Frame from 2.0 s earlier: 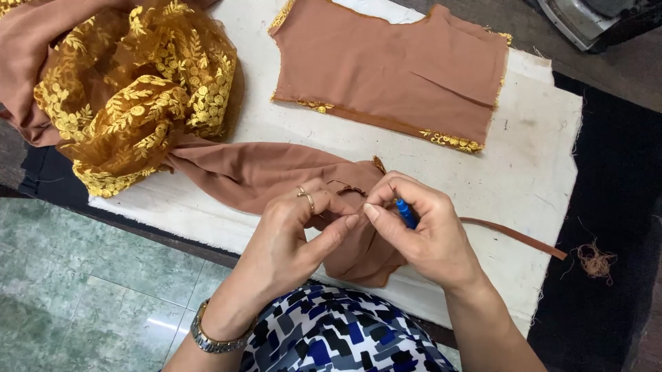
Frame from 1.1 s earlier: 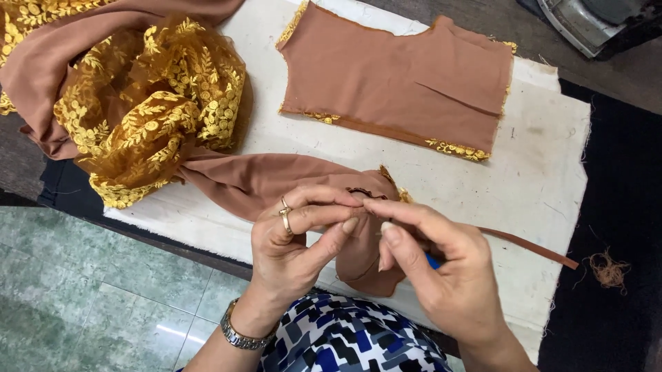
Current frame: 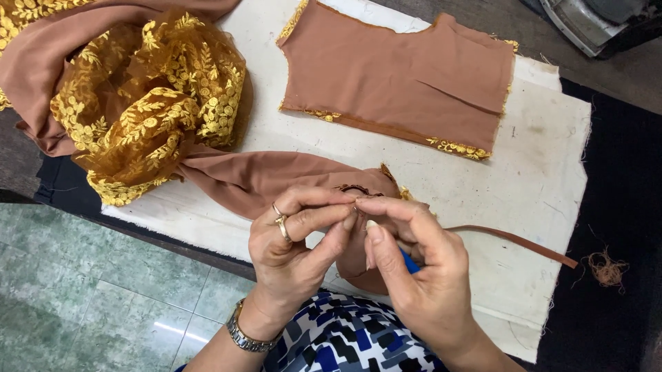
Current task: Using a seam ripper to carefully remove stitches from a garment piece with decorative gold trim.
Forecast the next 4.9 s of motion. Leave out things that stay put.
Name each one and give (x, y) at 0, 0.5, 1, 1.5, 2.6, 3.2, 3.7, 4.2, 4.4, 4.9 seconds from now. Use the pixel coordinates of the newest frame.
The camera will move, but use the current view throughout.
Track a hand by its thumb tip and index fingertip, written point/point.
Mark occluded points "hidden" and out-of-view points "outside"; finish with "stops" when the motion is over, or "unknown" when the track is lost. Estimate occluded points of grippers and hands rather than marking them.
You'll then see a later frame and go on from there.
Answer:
blue seam ripper: (410, 262) (417, 266) (415, 265) (403, 264) hidden (418, 209) (413, 236) (416, 235) (406, 241) (412, 244)
brown gold-trimmed garment piece with long strip: (359, 256) (362, 256) (362, 256) (360, 257) (382, 243) (378, 250) (368, 252) (368, 254) (366, 254) (376, 248)
left hand: (353, 215)/(352, 212) (353, 217)/(355, 210) (356, 218)/(353, 209) (357, 216)/(352, 209) (353, 212)/(356, 212) (359, 215)/(359, 200) (364, 214)/(369, 205) (358, 214)/(365, 215) (365, 210)/(373, 211) (360, 215)/(364, 212)
right hand: (372, 232)/(361, 205) (378, 233)/(364, 205) (376, 232)/(364, 204) (372, 229)/(363, 206) (430, 165)/(399, 161) (376, 208)/(381, 210) (372, 220)/(374, 214) (375, 221)/(376, 213) (376, 224)/(371, 216) (412, 206)/(389, 191)

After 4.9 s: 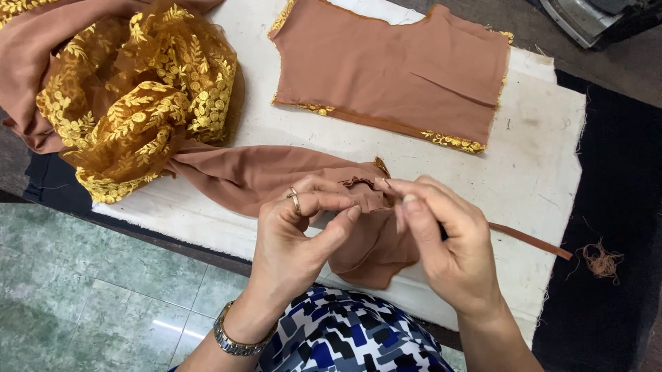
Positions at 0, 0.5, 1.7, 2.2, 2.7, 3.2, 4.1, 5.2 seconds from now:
blue seam ripper: (408, 240) (415, 243) hidden (396, 212) (399, 222) (404, 223) (413, 211) (553, 148)
brown gold-trimmed garment piece with long strip: (372, 244) (363, 250) (373, 245) (368, 254) (368, 256) (370, 255) (371, 238) (406, 225)
brown dress with gold embroidered lace: (141, 105) (140, 107) (144, 109) (145, 107) (143, 106) (142, 106) (141, 106) (117, 64)
left hand: (356, 211)/(359, 208) (356, 208)/(360, 205) (360, 215)/(359, 210) (364, 216)/(366, 214) (364, 216)/(362, 217) (361, 216)/(365, 217) (320, 180)/(324, 157) (396, 213)/(394, 202)
right hand: (408, 201)/(384, 186) (375, 225)/(363, 194) (400, 196)/(391, 181) (375, 207)/(379, 206) (373, 211)/(374, 212) (376, 215)/(368, 209) (378, 212)/(382, 223) (475, 193)/(473, 193)

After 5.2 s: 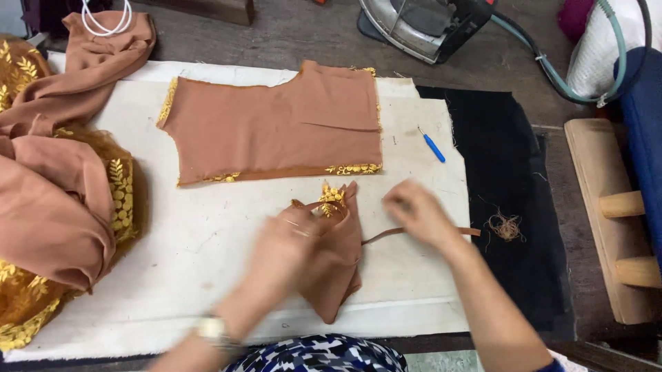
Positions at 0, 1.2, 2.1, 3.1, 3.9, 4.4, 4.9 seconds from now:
brown gold-trimmed garment piece with long strip: (333, 253) (253, 255) (306, 204) (289, 221) (297, 213) (296, 214) (302, 215)
left hand: (322, 245)/(315, 236) (238, 236)/(242, 208) (219, 206)/(214, 214) (216, 247)/(216, 240) (132, 226)/(99, 210) (244, 249)/(241, 235) (245, 249)/(237, 243)
right hand: (389, 202)/(389, 201) (290, 220)/(281, 217) (432, 147)/(437, 142) (397, 220)/(386, 217) (428, 200)/(420, 191) (435, 176)/(427, 164) (428, 148)/(426, 135)

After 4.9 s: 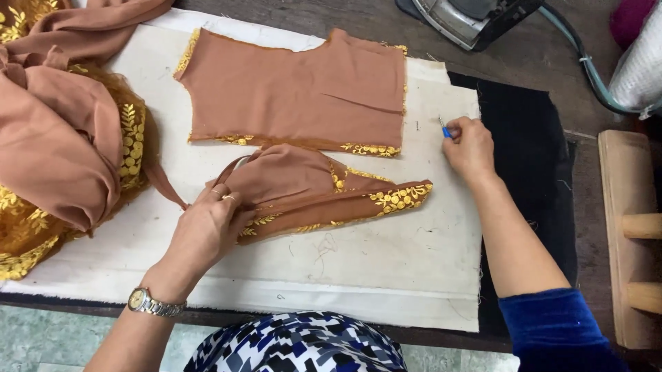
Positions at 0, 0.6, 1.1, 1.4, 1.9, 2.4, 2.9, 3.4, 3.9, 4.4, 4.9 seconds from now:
blue seam ripper: (446, 131) (401, 179) (341, 217) (373, 222) (371, 226) (368, 225) (369, 225) (366, 231) (387, 221) (384, 221) (364, 266)
brown gold-trimmed garment piece with long strip: (310, 192) (297, 191) (292, 199) (301, 217) (302, 219) (303, 219) (303, 219) (300, 218) (303, 218) (302, 217) (298, 217)
left hand: (247, 218)/(240, 211) (253, 229)/(248, 222) (269, 235)/(274, 239) (278, 236)/(277, 265) (294, 255)/(293, 251) (300, 256)/(297, 226) (285, 231)/(288, 230) (288, 241)/(288, 239) (288, 245)/(282, 256) (291, 248)/(295, 246) (284, 246)/(297, 244)
right hand: (449, 142)/(449, 128) (384, 174)/(371, 174) (304, 232)/(306, 229) (334, 222)/(333, 230) (334, 223)/(334, 238) (332, 219)/(331, 233) (335, 217)/(333, 234) (326, 249)/(334, 247) (350, 228)/(350, 224) (347, 222)/(348, 221) (327, 252)/(300, 227)

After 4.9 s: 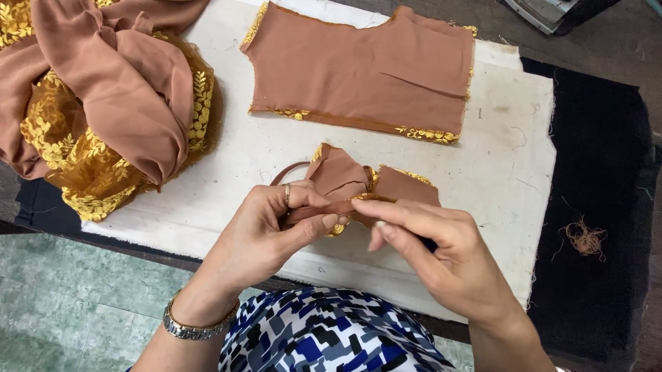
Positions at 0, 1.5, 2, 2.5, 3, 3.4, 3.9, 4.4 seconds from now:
blue seam ripper: (428, 244) (410, 240) (407, 236) (430, 211) (398, 208) (453, 201) (443, 220) (457, 217)
brown gold-trimmed garment piece with long strip: (354, 192) (355, 192) (355, 192) (359, 195) (355, 196) (373, 197) (373, 201) (401, 200)
left hand: (336, 220)/(348, 220) (340, 220)/(351, 221) (344, 223)/(356, 225) (331, 218)/(334, 229) (334, 214)/(347, 199) (333, 206)/(344, 198) (355, 234)/(357, 212) (400, 217)/(390, 223)
right hand: (382, 229)/(357, 201) (370, 224)/(353, 204) (365, 219)/(352, 209) (392, 209)/(397, 211) (379, 198)/(384, 206) (414, 193)/(409, 185) (406, 222)/(401, 227) (423, 220)/(425, 229)

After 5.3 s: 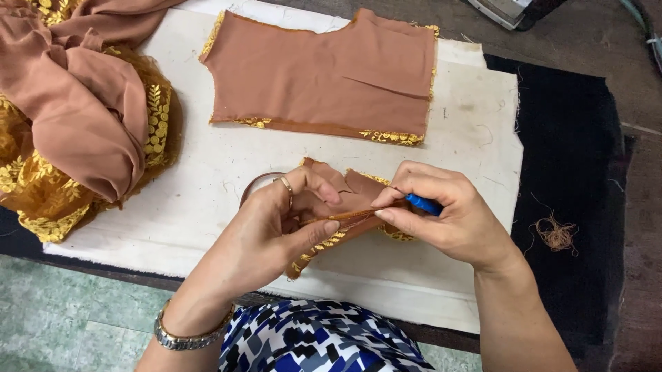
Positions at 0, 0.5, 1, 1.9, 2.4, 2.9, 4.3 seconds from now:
blue seam ripper: (422, 204) (404, 226) (389, 232) (401, 209) (405, 212) (341, 267) (398, 210)
brown gold-trimmed garment piece with long strip: (352, 209) (351, 213) (350, 213) (342, 210) (346, 211) (359, 207) (339, 200)
left hand: (339, 223)/(332, 209) (347, 231)/(350, 224) (344, 235)/(348, 234) (318, 219)/(327, 217) (320, 218)/(327, 217) (335, 205)/(327, 194) (345, 224)/(311, 239)
right hand: (378, 213)/(373, 208) (374, 224)/(361, 208) (369, 230)/(358, 223) (363, 220)/(349, 209) (367, 217)/(366, 215) (328, 270)/(330, 264) (360, 225)/(367, 226)

